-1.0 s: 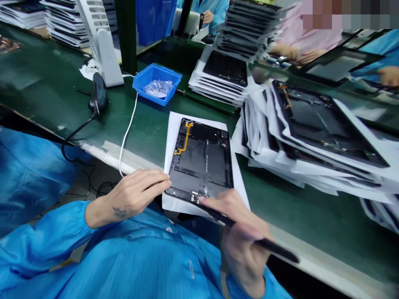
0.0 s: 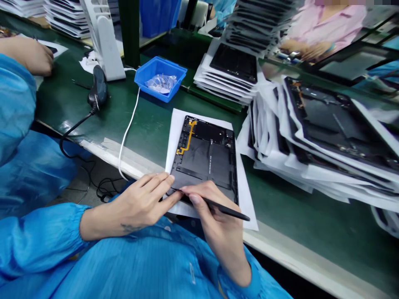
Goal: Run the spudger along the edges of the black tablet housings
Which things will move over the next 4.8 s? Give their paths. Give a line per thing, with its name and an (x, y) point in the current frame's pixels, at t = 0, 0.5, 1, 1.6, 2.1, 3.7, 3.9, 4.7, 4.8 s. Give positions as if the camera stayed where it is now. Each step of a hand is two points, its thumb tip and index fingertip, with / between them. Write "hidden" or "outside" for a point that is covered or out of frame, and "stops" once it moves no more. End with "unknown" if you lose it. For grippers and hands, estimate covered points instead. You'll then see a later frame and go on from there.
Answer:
black spudger: (215, 205) (208, 206) (205, 211) (238, 218) (220, 254) (270, 203) hidden hidden hidden
black tablet housing on white sheet: (206, 163) (206, 163) (206, 163) (206, 163) (206, 163) (268, 19) (245, 48) (240, 53) (240, 53)
black tablet housing on white sheet: (340, 125) (340, 125) (340, 125) (340, 125) (340, 125) (340, 125) (340, 125) (355, 114) (360, 114)
left hand: (169, 199)/(179, 189) (168, 201)/(178, 190) (167, 199)/(176, 189) (167, 192)/(173, 187) (185, 199)/(188, 193) outside (263, 22)/(258, 12) (314, 129)/(290, 138) (330, 122)/(299, 132)
right hand: (192, 191)/(183, 193) (187, 191)/(177, 194) (184, 196)/(175, 199) (211, 201)/(202, 203) (199, 217)/(189, 209) (250, 195)/(236, 193) unknown

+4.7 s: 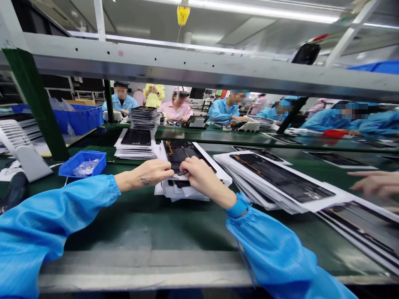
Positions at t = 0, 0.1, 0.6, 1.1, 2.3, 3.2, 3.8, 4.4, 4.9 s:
black spudger: hidden hidden hidden hidden hidden (109, 290) outside outside hidden
black tablet housing on white sheet: (187, 156) (187, 156) (181, 154) (132, 211) (135, 219) stops
left hand: (168, 171)/(167, 178) (169, 167)/(166, 174) (172, 143)/(170, 158) (119, 201)/(122, 194) (101, 254)/(101, 264) (96, 258)/(102, 256) (91, 271)/(98, 265) (76, 285)/(97, 262) (89, 276)/(102, 255)

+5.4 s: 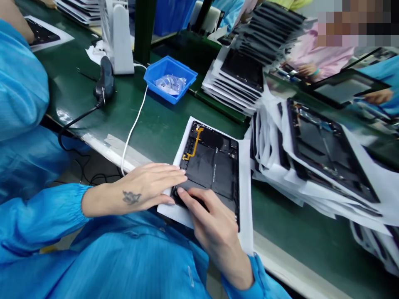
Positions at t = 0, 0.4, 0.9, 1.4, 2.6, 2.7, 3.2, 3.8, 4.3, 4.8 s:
black spudger: hidden hidden hidden (266, 262) (217, 212) (217, 213) (213, 212) (243, 242) (214, 270) (245, 247)
left hand: (174, 201)/(186, 180) (174, 200)/(186, 182) (176, 200)/(186, 180) (159, 189)/(173, 185) (171, 207)/(184, 195) (171, 208)/(183, 195) (166, 204)/(176, 198) (170, 196)/(174, 196) (190, 208)/(193, 201) (182, 157)/(177, 130)
right hand: (193, 201)/(179, 191) (189, 200)/(177, 193) (183, 199)/(177, 196) (277, 265)/(207, 209) (198, 198)/(186, 199) (196, 199)/(186, 200) (192, 198)/(183, 204) (215, 218)/(208, 220) (200, 230)/(192, 221) (219, 219)/(210, 216)

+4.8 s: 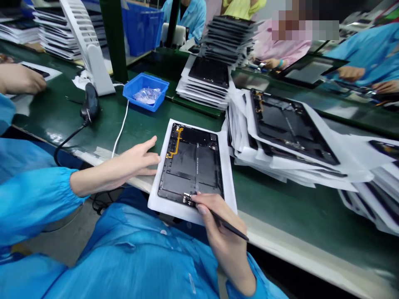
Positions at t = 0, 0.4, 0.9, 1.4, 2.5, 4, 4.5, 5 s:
black spudger: (223, 222) (254, 233) (237, 190) (245, 199) hidden (192, 241) (198, 237) (199, 236)
black tablet housing on white sheet: (193, 167) (187, 149) (222, 44) hidden (213, 69) stops
black tablet housing on white sheet: (289, 125) (289, 125) (289, 125) (289, 125) (294, 110) (197, 165) stops
left hand: (161, 155)/(158, 134) (189, 122)/(182, 128) (224, 21)/(216, 21) unknown
right hand: (201, 203)/(192, 202) (226, 213)/(214, 210) (228, 184)/(210, 183) (239, 192)/(217, 185) (320, 136)/(292, 140) (178, 210)/(170, 199) (182, 208)/(174, 196) (186, 209)/(177, 197)

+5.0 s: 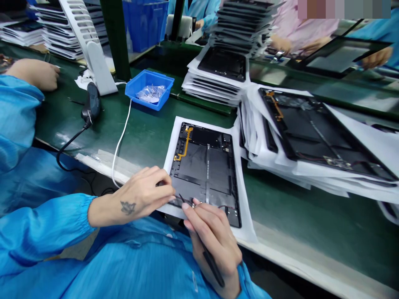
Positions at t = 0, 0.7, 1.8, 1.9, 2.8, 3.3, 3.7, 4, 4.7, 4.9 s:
black spudger: (208, 254) (183, 223) (173, 227) (172, 227) hidden hidden hidden hidden hidden (271, 234)
left hand: (171, 194)/(170, 195) (167, 185)/(172, 182) (163, 190)/(168, 189) (160, 188)/(166, 186) (164, 195)/(176, 180) (170, 202)/(181, 180) (170, 202)/(181, 181) (170, 202)/(181, 182) (164, 200)/(175, 176) (152, 191)/(166, 181)
right hand: (192, 220)/(182, 207) (183, 197)/(175, 202) (175, 203)/(167, 194) (175, 203)/(167, 194) (195, 200)/(185, 191) (188, 202)/(172, 194) (177, 200)/(172, 196) (176, 202)/(172, 196) (189, 202)/(178, 192) (236, 208)/(223, 187)

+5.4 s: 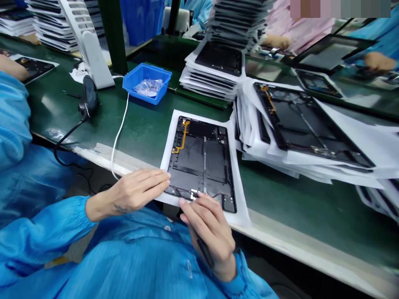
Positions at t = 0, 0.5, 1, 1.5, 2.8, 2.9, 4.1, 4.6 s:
black spudger: (203, 247) (202, 245) (228, 229) (205, 199) (232, 212) (233, 214) (238, 212) hidden
black tablet housing on white sheet: (201, 162) (201, 162) (201, 162) (201, 162) (201, 162) (201, 162) (201, 162) (192, 139)
left hand: (155, 188)/(169, 185) (154, 186)/(169, 183) (163, 193)/(174, 185) (167, 196)/(176, 185) (163, 189)/(169, 186) (163, 188)/(169, 185) (157, 151)/(166, 129) (195, 109)/(185, 114)
right hand: (185, 211)/(177, 198) (189, 211)/(179, 198) (201, 204)/(191, 197) (185, 188)/(175, 190) (205, 197)/(195, 198) (208, 200)/(198, 200) (213, 195)/(202, 192) (245, 226)/(223, 213)

